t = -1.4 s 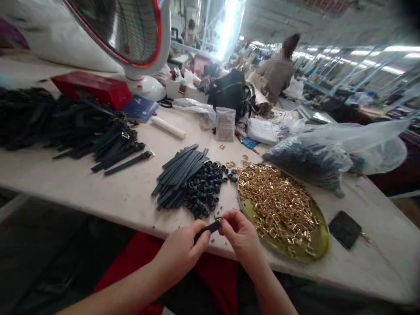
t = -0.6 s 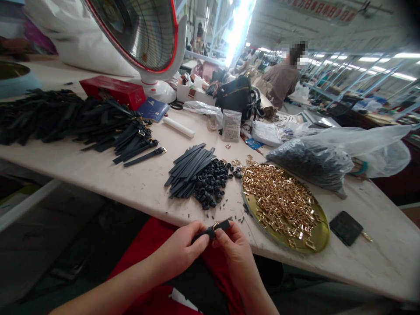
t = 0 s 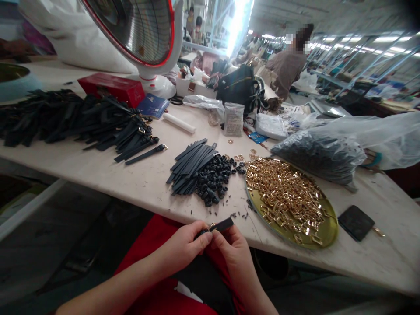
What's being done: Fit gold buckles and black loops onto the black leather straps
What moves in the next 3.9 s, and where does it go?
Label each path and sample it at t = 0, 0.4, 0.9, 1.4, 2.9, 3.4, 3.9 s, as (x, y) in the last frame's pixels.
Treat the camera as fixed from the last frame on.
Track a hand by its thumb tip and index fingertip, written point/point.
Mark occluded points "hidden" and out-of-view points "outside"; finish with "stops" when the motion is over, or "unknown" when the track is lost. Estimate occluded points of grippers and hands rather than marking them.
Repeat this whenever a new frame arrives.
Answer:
black leather strap: (215, 228) (214, 235) (213, 233) (211, 210) hidden (204, 226) (205, 243)
gold buckle: (211, 227) (208, 237) (208, 230) hidden hidden hidden (221, 246)
small black loop: hidden hidden hidden (224, 187) hidden (210, 226) (215, 242)
left hand: (213, 235)/(208, 244) (213, 238)/(207, 250) (214, 237)/(207, 237) (212, 210)/(210, 218) unknown
right hand: (214, 232)/(214, 228) (220, 230)/(216, 235) (215, 233)/(214, 240) (227, 188)/(224, 187) unknown

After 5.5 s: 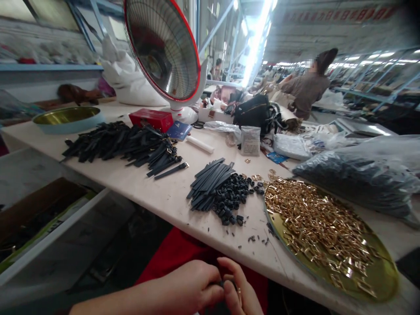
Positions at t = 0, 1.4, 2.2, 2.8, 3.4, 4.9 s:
black leather strap: hidden (226, 212) (234, 231) (242, 236) (240, 226) (231, 232)
small black loop: hidden hidden (241, 227) (236, 236) hidden hidden
left hand: (224, 297)/(225, 310) (220, 225)/(223, 226) (230, 236)/(232, 247) (234, 236)/(235, 242) (237, 230)/(235, 238) (233, 240)/(234, 248)
right hand: (227, 283)/(216, 263) (254, 215)/(250, 214) (245, 228)/(240, 221) (234, 240)/(233, 227) (272, 207)/(271, 206) (245, 238)/(246, 240)

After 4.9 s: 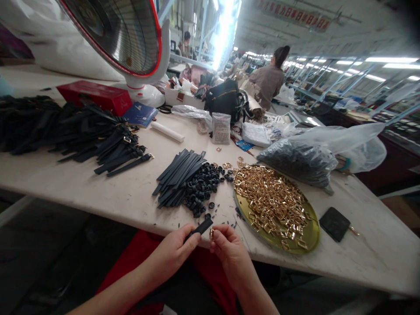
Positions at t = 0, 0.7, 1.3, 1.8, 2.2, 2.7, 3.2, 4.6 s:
black leather strap: (200, 228) (207, 225) (200, 225) (199, 232) (204, 260) (199, 262) (193, 235) (190, 281)
gold buckle: (212, 234) (202, 233) (197, 227) (197, 234) (197, 241) (198, 250) hidden (206, 279)
small black loop: hidden hidden hidden (208, 225) (207, 246) (205, 254) (205, 239) hidden
left hand: (201, 237)/(203, 243) (204, 239)/(201, 249) (203, 237)/(199, 234) (200, 232)/(197, 245) (202, 255)/(203, 259) (202, 251)/(200, 242) (200, 249)/(203, 243) (199, 276)/(189, 301)
right hand: (214, 233)/(215, 233) (211, 230)/(208, 239) (213, 225)/(206, 235) (211, 225)/(211, 229) (206, 250)/(208, 246) (210, 245)/(202, 248) unknown

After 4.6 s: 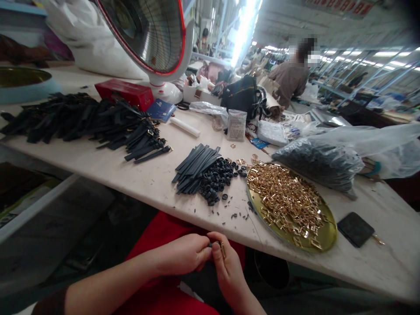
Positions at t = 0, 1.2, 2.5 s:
black leather strap: (212, 244) hidden (157, 151)
gold buckle: (222, 250) hidden (179, 142)
black leather strap: hidden (184, 145) (223, 214)
left hand: (215, 250)/(206, 268) (191, 150)/(185, 146) (218, 215)/(222, 210)
right hand: (216, 246)/(209, 238) (227, 198)/(223, 193) (223, 217)/(229, 198)

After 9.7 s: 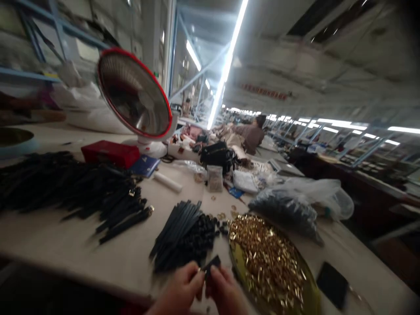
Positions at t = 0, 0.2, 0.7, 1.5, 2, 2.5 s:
black leather strap: (211, 265) (210, 272) (209, 280) (213, 296) (215, 291) (212, 298)
gold buckle: (201, 271) (201, 279) (199, 284) (206, 301) (206, 295) (206, 291)
left hand: (204, 268)/(201, 285) (205, 275)/(199, 292) (205, 282)/(198, 297) (204, 303)/(199, 314) (211, 299)/(204, 314) (210, 298)/(202, 312)
right hand: (211, 267)/(205, 266) (210, 274)/(207, 280) (207, 285)/(206, 290) (212, 298)/(211, 302) (214, 292)/(215, 302) (212, 296)/(212, 304)

